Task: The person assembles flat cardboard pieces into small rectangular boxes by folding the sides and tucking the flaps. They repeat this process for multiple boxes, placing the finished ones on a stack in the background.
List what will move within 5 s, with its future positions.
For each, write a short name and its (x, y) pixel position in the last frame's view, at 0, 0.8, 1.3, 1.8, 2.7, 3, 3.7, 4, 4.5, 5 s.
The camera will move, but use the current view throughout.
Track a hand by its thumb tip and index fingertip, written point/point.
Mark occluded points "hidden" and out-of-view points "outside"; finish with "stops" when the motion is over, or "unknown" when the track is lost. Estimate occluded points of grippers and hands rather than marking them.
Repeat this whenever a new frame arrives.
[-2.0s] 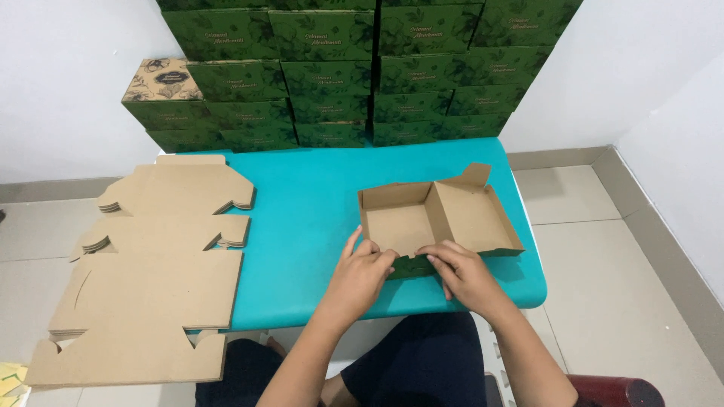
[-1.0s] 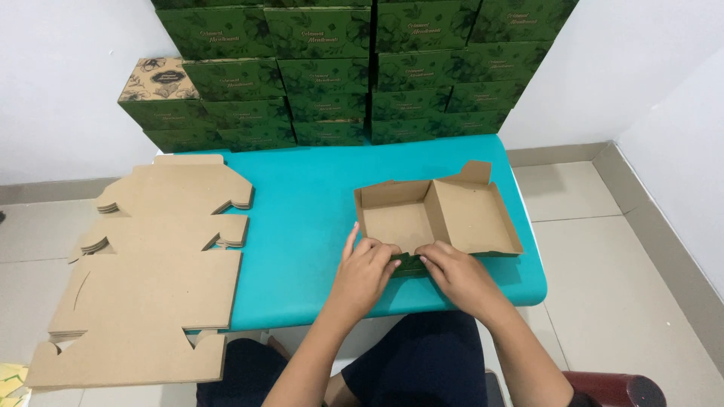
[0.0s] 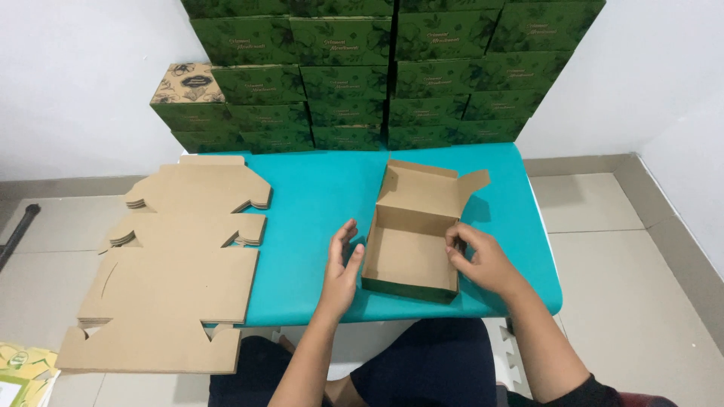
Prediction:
left hand: (361, 245)/(353, 222) (379, 199)/(370, 177) (380, 228)/(359, 194) (361, 242)/(360, 209) (361, 252)/(363, 215) (364, 254)/(365, 216) (374, 254)/(364, 207) (378, 261)/(372, 216) (398, 295)/(375, 238) (387, 293)/(393, 284)
right hand: (448, 251)/(446, 248) (463, 196)/(466, 169) (466, 217)/(467, 201) (474, 241)/(472, 246) (478, 237)/(477, 246) (478, 233)/(477, 243) (470, 252)/(464, 218) (471, 262)/(467, 219) (473, 278)/(463, 233) (479, 281)/(464, 265)

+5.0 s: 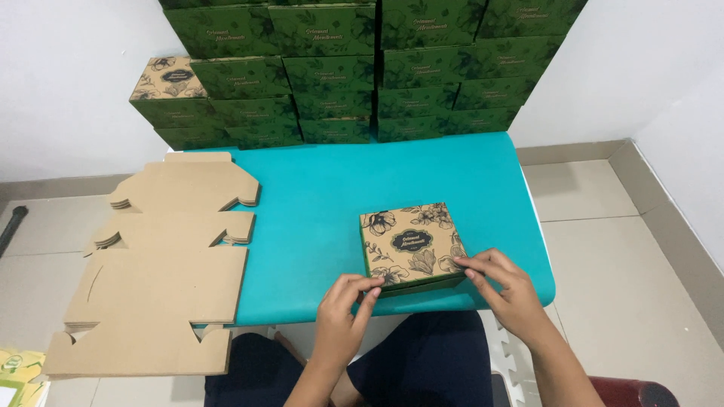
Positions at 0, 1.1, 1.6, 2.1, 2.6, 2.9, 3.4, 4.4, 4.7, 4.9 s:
green floral cardboard box: (413, 248) (414, 248) (207, 169) (148, 77) (152, 61) stops
die-cut cardboard box blank: (163, 265) (163, 265) (163, 265) (163, 265) (163, 265) (163, 265) (170, 270) (333, 243) (409, 235) (416, 236)
left hand: (377, 291)/(383, 281) (410, 329)/(366, 284) (201, 225)/(151, 210) (165, 105)/(85, 87) (176, 172)/(154, 144) (94, 395)/(73, 387) (107, 393)/(88, 371) (270, 350)/(285, 336) (352, 304)/(353, 300) (351, 286)/(350, 275)
right hand: (471, 275)/(455, 259) (461, 306)/(473, 283) (270, 223)/(273, 180) (193, 128)/(194, 99) (265, 242)/(256, 233) (238, 344)/(232, 325) (217, 370)/(201, 347) (422, 298)/(414, 301) (493, 306)/(495, 277) (428, 326)/(423, 301)

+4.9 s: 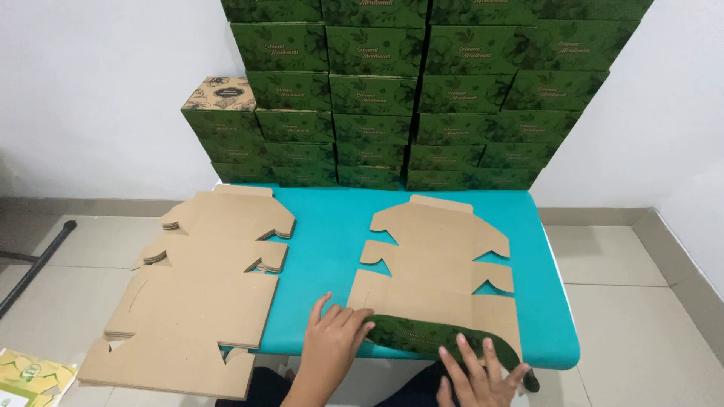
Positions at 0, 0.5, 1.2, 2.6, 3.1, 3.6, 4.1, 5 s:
die-cut cardboard box blank: (436, 283) (425, 278) (424, 276) (423, 272) (422, 270) (422, 269) (419, 268) (417, 261)
left hand: (371, 324)/(371, 313) (419, 362)/(422, 321) (402, 336)/(382, 293) (437, 356)/(435, 322) (443, 348)/(428, 295) (425, 373)/(402, 293) (420, 370)/(402, 298) (418, 372)/(391, 288)
right hand: (445, 375)/(441, 348) (433, 350)/(431, 313) (433, 344)/(460, 305) (438, 289)/(447, 284) (428, 292)/(425, 266) (417, 323)/(414, 293) (412, 319)/(408, 295) (416, 322)/(413, 300)

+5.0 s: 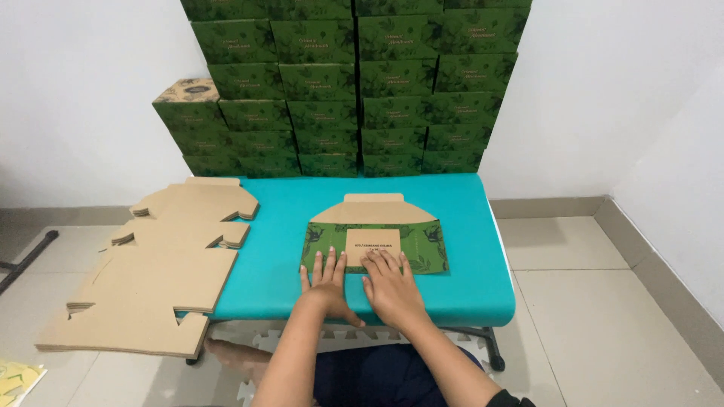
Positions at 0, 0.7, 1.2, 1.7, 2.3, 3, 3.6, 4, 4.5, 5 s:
die-cut cardboard box blank: (374, 237) (371, 240) (363, 247) (342, 253) (354, 252) (347, 233) (349, 239) (356, 239) (391, 165) (330, 235)
left hand: (365, 327)/(344, 255) (364, 325)/(343, 262) (348, 327)/(336, 271) (295, 273)/(286, 254) (293, 265)/(277, 234) (331, 301)/(324, 267) (342, 331)/(327, 271) (341, 327)/(328, 271) (294, 289)/(293, 258) (293, 275)/(311, 267)
right hand: (363, 280)/(363, 263) (360, 278)/(365, 257) (354, 285)/(360, 264) (336, 301)/(334, 273) (328, 311)/(316, 287) (325, 300)/(328, 264) (348, 290)/(354, 261) (412, 220)/(431, 215) (406, 232)/(398, 224) (337, 294)/(353, 248)

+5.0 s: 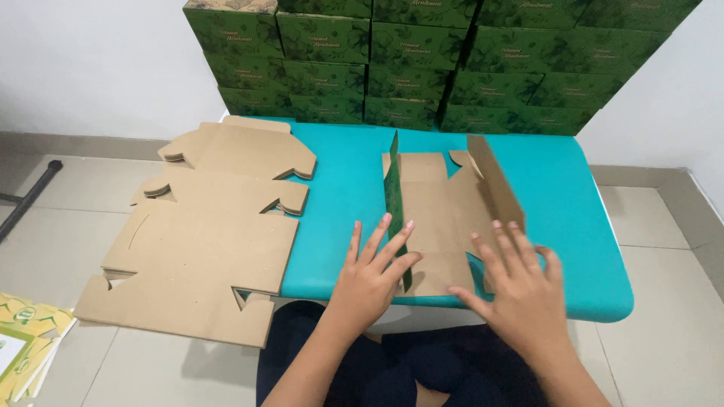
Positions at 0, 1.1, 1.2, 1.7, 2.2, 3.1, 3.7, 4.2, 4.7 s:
left hand: (396, 263)/(419, 256) (357, 250)/(361, 245) (356, 248)/(357, 245) (384, 237)/(374, 215) (393, 239)/(377, 214) (414, 258)/(417, 226) (451, 290)/(439, 244) (460, 290)/(457, 252) (461, 285)/(458, 249)
right hand: (448, 289)/(475, 237) (364, 262)/(367, 239) (364, 264)/(369, 241) (399, 292)/(395, 262) (437, 236)/(444, 225) (417, 276)/(424, 251) (496, 254)/(513, 232) (464, 261)/(462, 250) (460, 277)/(461, 254)

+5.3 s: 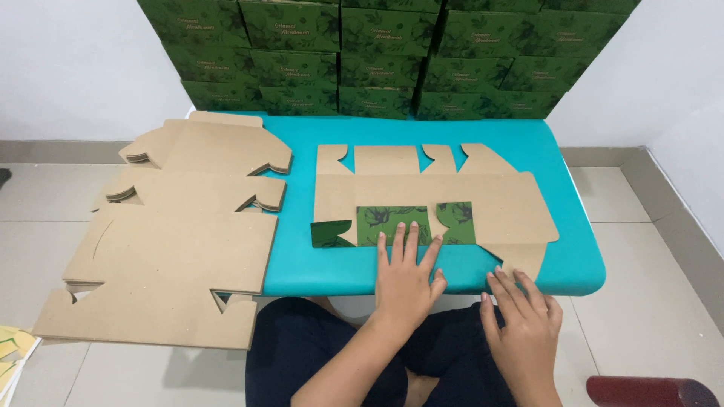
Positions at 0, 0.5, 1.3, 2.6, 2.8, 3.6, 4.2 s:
die-cut cardboard box blank: (428, 208) (428, 209) (427, 205) (425, 201) (425, 201) (439, 235) (474, 216)
left hand: (441, 271)/(440, 236) (442, 271)/(440, 235) (438, 272)/(439, 239) (439, 271)/(441, 238) (440, 270)/(441, 238) (476, 312)/(498, 302) (367, 252)/(377, 210)
right hand: (485, 296)/(487, 276) (472, 314)/(488, 282) (477, 256)/(482, 232) (502, 221)/(512, 203) (497, 195)/(503, 177) (558, 285)/(538, 258) (483, 316)/(482, 303)

